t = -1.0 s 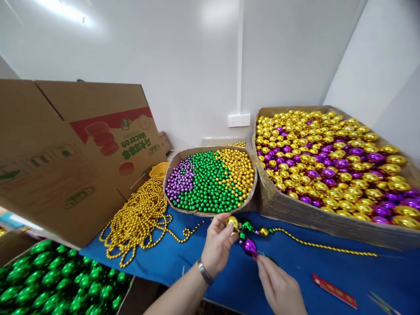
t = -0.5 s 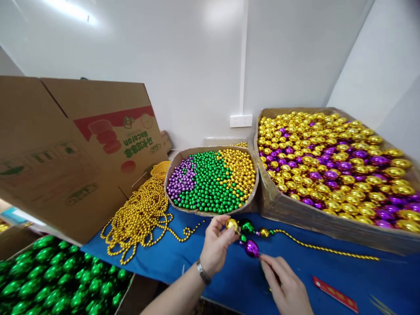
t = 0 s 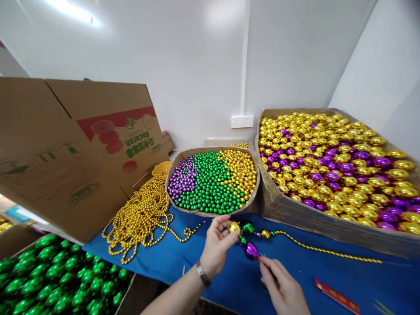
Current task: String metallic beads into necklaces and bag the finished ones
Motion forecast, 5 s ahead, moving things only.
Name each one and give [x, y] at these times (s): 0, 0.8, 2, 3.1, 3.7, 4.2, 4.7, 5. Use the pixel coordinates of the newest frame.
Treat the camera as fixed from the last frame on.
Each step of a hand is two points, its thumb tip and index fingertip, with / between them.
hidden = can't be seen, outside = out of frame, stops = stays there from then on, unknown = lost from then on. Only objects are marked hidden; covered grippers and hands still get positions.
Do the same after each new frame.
long beading needle: [246, 245] [252, 245] [243, 266] outside [363, 244] [327, 233] [271, 248] [229, 269]
gold oval bead: [234, 229] [242, 230] [234, 256] [268, 279] [226, 260] [200, 249] stops
purple oval bead: [251, 251] [258, 253] [247, 273] hidden hidden [191, 236] stops
small green bead: [243, 242] [250, 242] [241, 265] hidden hidden [195, 244] stops
small purple bead: hidden hidden [230, 248] [276, 278] [217, 249] stops
left hand: [238, 233]/[230, 219] [198, 187]/[198, 186] [229, 246]/[231, 243] [274, 284]/[270, 277] [210, 248]/[210, 238] [108, 303]/[102, 299] unknown
right hand: [261, 267]/[256, 258] [267, 262]/[262, 248] [257, 278]/[249, 263] [401, 288]/[390, 273] outside [320, 264]/[313, 248] [282, 279]/[271, 265] [249, 298]/[238, 285]

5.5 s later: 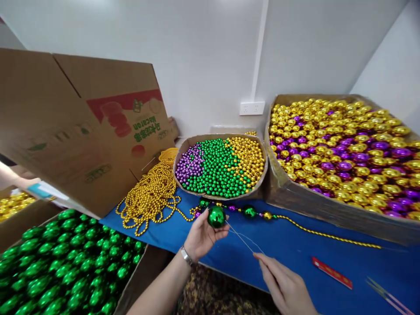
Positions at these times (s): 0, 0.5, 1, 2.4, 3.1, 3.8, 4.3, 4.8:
long beading needle: [242, 241] [241, 243] [239, 242] [243, 245] [248, 248] [255, 242] [260, 226] [271, 224]
large green oval bead: [217, 216] [218, 218] [217, 218] [218, 218] [233, 229] [241, 224] [268, 237] [276, 235]
left hand: [209, 209]/[221, 210] [225, 229]/[218, 207] [222, 226]/[217, 204] [208, 208]/[223, 213] [223, 221]/[229, 218] [234, 217]/[238, 212] [246, 190]/[249, 186] [251, 177]/[254, 175]
right hand: [263, 267]/[253, 255] [264, 270]/[252, 256] [266, 271]/[254, 256] [266, 272]/[255, 259] [263, 266]/[253, 255] [270, 261]/[260, 250] [284, 259]/[274, 247] [295, 257]/[285, 246]

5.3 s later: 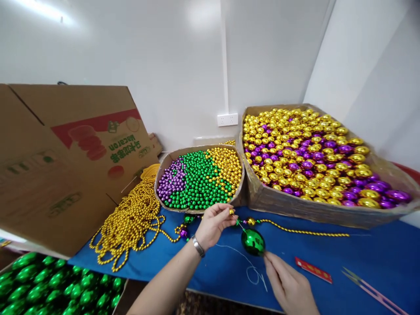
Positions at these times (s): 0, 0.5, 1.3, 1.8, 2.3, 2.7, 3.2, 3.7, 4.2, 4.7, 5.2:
long beading needle: [245, 231] [251, 243] hidden hidden [264, 224] [256, 208] [267, 200] [293, 206] [318, 212] [297, 216] [248, 238]
large green oval bead: [253, 242] [255, 247] hidden hidden [263, 254] [263, 254] [250, 254] [209, 232] [206, 229] stops
small gold bead: [232, 211] [246, 236] hidden hidden hidden [214, 239] stops
purple oval bead: hidden hidden hidden hidden [224, 171] [241, 209] [274, 284] [220, 252] [234, 241] [240, 239] [216, 229]
gold oval bead: hidden hidden hidden hidden [226, 180] [212, 201] stops
left hand: [230, 210]/[232, 208] [247, 230]/[246, 231] [282, 158]/[281, 159] [272, 165]/[275, 157] [234, 185]/[233, 178] [215, 192]/[217, 183] [290, 305]/[289, 286] [227, 260]/[223, 251] [245, 245]/[250, 241] [249, 251]/[249, 252] [214, 222]/[220, 216]

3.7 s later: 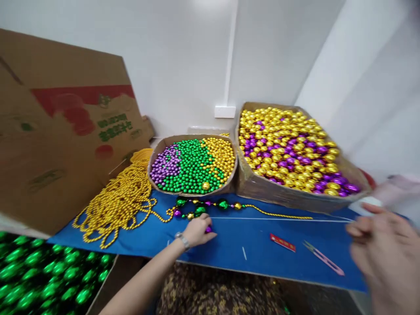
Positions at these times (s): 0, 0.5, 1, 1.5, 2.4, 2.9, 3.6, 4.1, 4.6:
long beading needle: [280, 186] [297, 192] [280, 197] [237, 216] [227, 227] [230, 236] [230, 241] [225, 222] [225, 222]
purple oval bead: [209, 229] [225, 217] [229, 217] [209, 208] [211, 204] [212, 213] [217, 221] [226, 223] [232, 231]
left hand: [215, 235]/[212, 229] [235, 220]/[239, 217] [236, 226]/[236, 228] [208, 202]/[213, 198] [207, 198]/[210, 199] [208, 206]/[210, 207] [215, 216]/[214, 216] [205, 195]/[206, 193] [198, 190]/[201, 189]
right hand: [374, 208]/[365, 201] [293, 208]/[283, 206] [273, 210]/[266, 210] [247, 238]/[240, 233] [243, 247]/[233, 241] [247, 255]/[237, 248] [244, 257]/[235, 253] [242, 246]/[235, 240] [241, 243]/[234, 238]

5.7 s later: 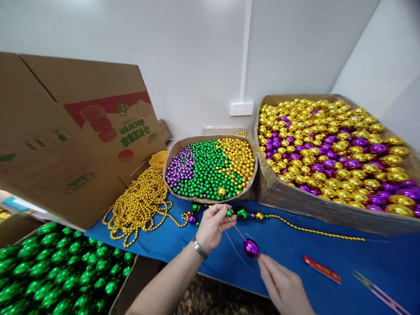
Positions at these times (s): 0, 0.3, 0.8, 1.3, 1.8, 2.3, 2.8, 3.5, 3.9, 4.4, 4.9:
gold oval bead: [222, 192] [222, 192] [222, 192] [222, 192] [221, 192] [227, 202] [229, 211] [226, 211] [226, 210] [232, 217] [235, 220]
small green bead: [229, 213] [229, 212] [229, 212] [230, 214] [248, 230] [247, 230] [244, 234] stops
left hand: [228, 206]/[228, 207] [226, 206]/[225, 209] [227, 207]/[225, 208] [227, 208]/[225, 209] [228, 197]/[226, 190] [229, 200]/[231, 195] [232, 212]/[234, 203] [233, 216]/[229, 204] [229, 211]/[228, 204] [237, 223]/[235, 209] [240, 225]/[232, 204]

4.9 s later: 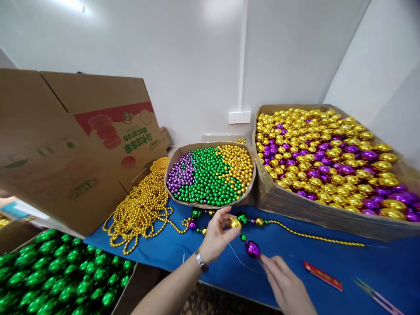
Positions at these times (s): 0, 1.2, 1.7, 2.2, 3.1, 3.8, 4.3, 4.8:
long beading needle: [245, 241] [245, 239] [246, 240] [247, 240] [248, 241] [260, 238] [315, 234] [380, 229]
large green oval bead: hidden hidden [217, 225] [217, 225] [217, 225] [217, 225] [217, 225] [184, 229]
purple oval bead: [253, 249] [253, 249] [254, 250] [255, 251] [256, 251] [266, 260] hidden hidden
gold oval bead: [235, 224] [234, 224] [237, 227] [240, 230] [240, 232] [263, 252] [256, 259] [212, 232]
small purple bead: hidden hidden hidden [194, 182] [233, 222] [259, 246] [263, 255] [218, 234]
left hand: [240, 228]/[232, 208] [241, 228]/[232, 213] [186, 184]/[188, 181] [194, 184]/[196, 182] [236, 224]/[235, 214] [266, 223]/[269, 218] [261, 267]/[257, 255] [211, 237]/[213, 225]

